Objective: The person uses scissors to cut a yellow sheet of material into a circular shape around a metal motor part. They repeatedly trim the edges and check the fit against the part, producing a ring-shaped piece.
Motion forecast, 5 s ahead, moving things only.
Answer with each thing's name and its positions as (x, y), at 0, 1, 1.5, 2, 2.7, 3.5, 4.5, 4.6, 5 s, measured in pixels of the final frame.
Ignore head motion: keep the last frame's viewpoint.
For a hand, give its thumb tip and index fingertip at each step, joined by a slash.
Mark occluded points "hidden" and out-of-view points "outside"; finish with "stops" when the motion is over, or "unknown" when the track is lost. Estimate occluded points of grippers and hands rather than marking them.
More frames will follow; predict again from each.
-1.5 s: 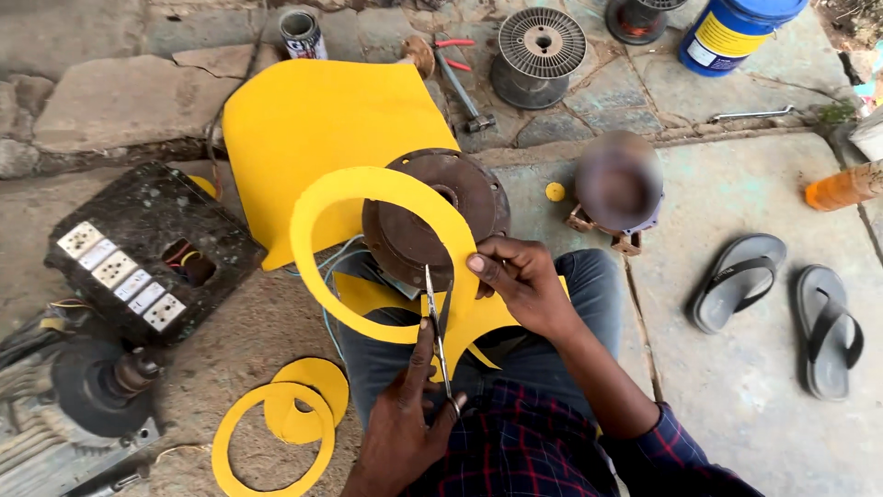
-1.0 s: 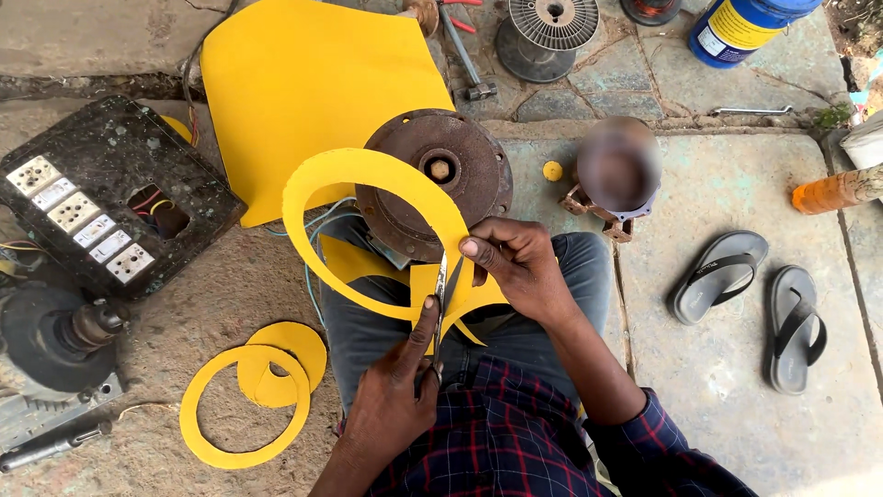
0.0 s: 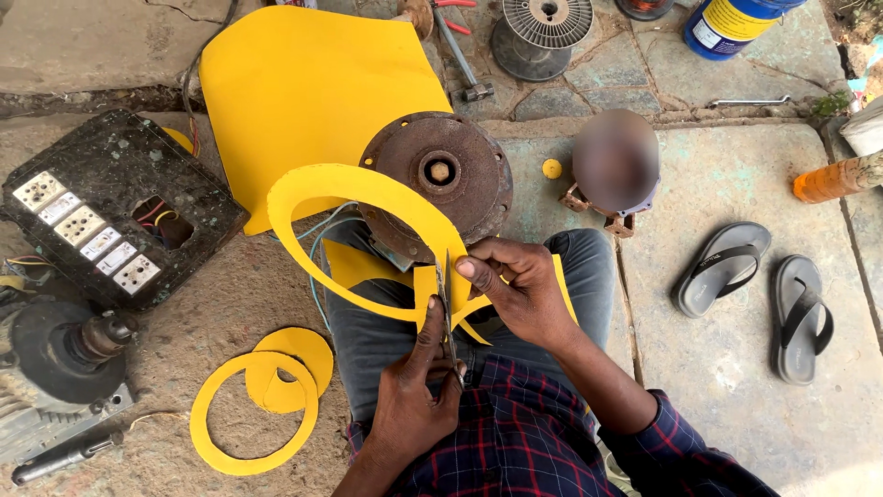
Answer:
metal scissors: (447, 312) (448, 319) (452, 313) (454, 315) (461, 318) stops
large yellow gasket ring: (367, 244) (358, 252) (362, 242) (373, 234) (388, 240) (382, 235) (374, 241) stops
left hand: (456, 370)/(431, 302) (459, 366)/(431, 298) (465, 366)/(431, 294) (466, 371)/(436, 296) (467, 368)/(442, 298) (476, 366)/(442, 294) (474, 366)/(444, 293) stops
right hand: (465, 268)/(456, 270) (465, 266)/(461, 271) (467, 282)/(462, 282) (465, 267)/(470, 287) (478, 275)/(484, 279) (468, 269)/(477, 288) (471, 273)/(480, 283) (471, 278)/(483, 290) (476, 251)/(494, 268)

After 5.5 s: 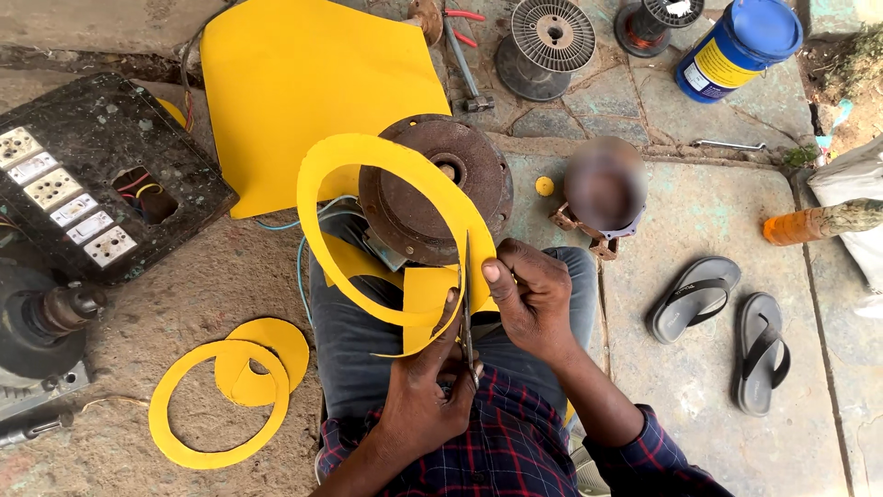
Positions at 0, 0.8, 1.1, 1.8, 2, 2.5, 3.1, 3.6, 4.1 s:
right hand: (485, 270)/(490, 280) (493, 257)/(496, 272) (487, 270)/(493, 282) (494, 256)/(500, 272) (492, 262)/(497, 273) (506, 261)/(516, 277) (491, 266)/(498, 281) (499, 251)/(511, 265) (494, 260)/(499, 269)

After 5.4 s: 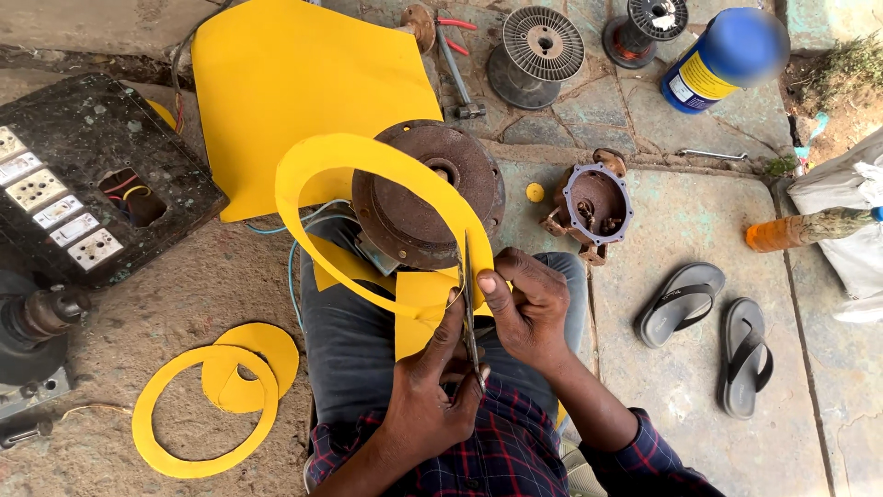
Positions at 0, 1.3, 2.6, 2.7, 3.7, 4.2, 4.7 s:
metal scissors: (468, 312) (473, 308) (229, 363) (228, 367) (299, 330) (376, 290) (376, 290)
large yellow gasket ring: (382, 226) (386, 210) (441, 204) (428, 191) (450, 184) (473, 158) (451, 170)
left hand: (479, 368)/(451, 291) (479, 366)/(455, 291) (255, 383)/(227, 354) (263, 387)/(242, 362) (368, 202)/(353, 173) (432, 296)/(437, 289) (379, 209)/(355, 176)
right hand: (481, 276)/(484, 279) (489, 268)/(493, 278) (523, 232)/(506, 244) (521, 229)/(504, 242) (516, 207)/(516, 220) (537, 194)/(533, 204) (499, 222)/(508, 235)

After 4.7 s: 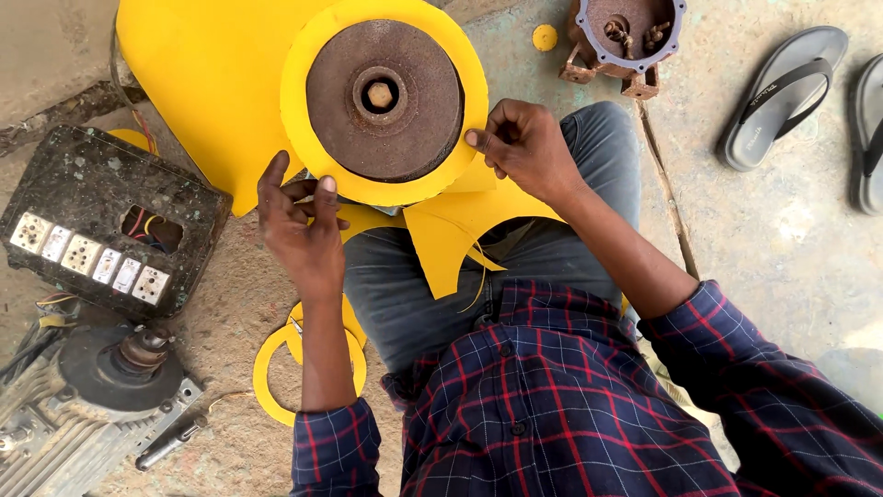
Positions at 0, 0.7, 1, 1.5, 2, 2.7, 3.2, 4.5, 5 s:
large yellow gasket ring: (384, 99) (395, 109) (391, 108) (389, 115) (385, 125) (396, 129) (395, 136) (379, 139) (401, 139)
left hand: (327, 183)/(284, 159) (337, 166)/(293, 144) (333, 164)/(304, 148) (346, 176)/(281, 142) (332, 180)/(309, 175) (319, 177)/(307, 175) (316, 180)/(300, 159) (309, 162)/(285, 141) (344, 77)/(326, 32)
right hand: (468, 135)/(486, 143) (471, 113)/(493, 82) (476, 110)/(483, 64) (470, 133)/(463, 84) (470, 111)/(456, 75) (470, 77)/(461, 56) (465, 72)/(468, 78) (463, 106)/(437, 76) (435, 61)/(437, 48)

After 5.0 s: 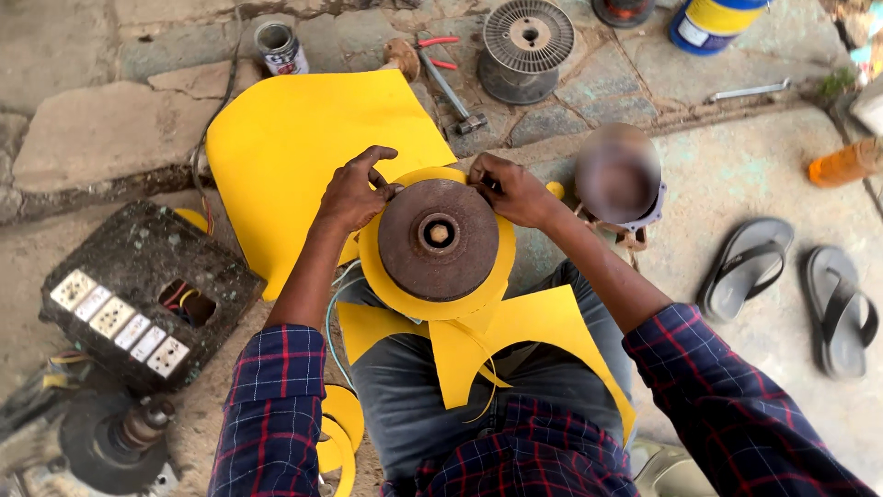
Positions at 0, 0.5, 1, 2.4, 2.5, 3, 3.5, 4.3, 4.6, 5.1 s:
left hand: (400, 190)/(392, 156) (435, 183)/(452, 127) (487, 203)/(522, 140) (402, 208)/(380, 145) (417, 196)/(394, 140) (391, 266)/(343, 232) (405, 296)/(363, 252) (421, 301)/(388, 275) (429, 271)/(397, 242) (413, 255)/(390, 224)
right hand: (475, 189)/(478, 180) (499, 202)/(502, 175) (489, 210)/(498, 190) (467, 192)/(467, 173) (461, 191)/(461, 175) (492, 245)/(497, 203) (490, 232)/(493, 216) (484, 261)/(491, 229) (489, 255)/(494, 232) (501, 213)/(494, 211)

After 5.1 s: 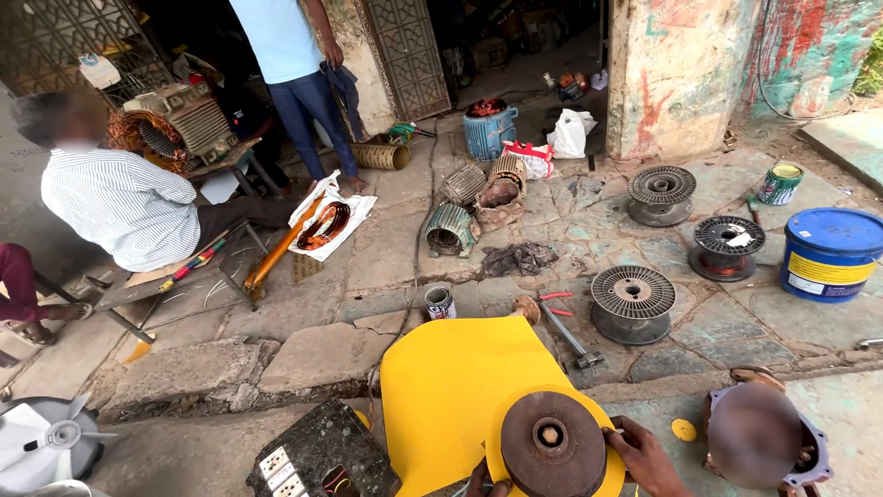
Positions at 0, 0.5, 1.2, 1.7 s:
left hand: (515, 457)/(496, 425) (500, 420)/(500, 411) (526, 396)/(501, 386) (503, 438)/(482, 428)
right hand: (605, 426)/(599, 425) (572, 396)/(576, 399) (549, 391)/(555, 385) (591, 418)/(586, 404)

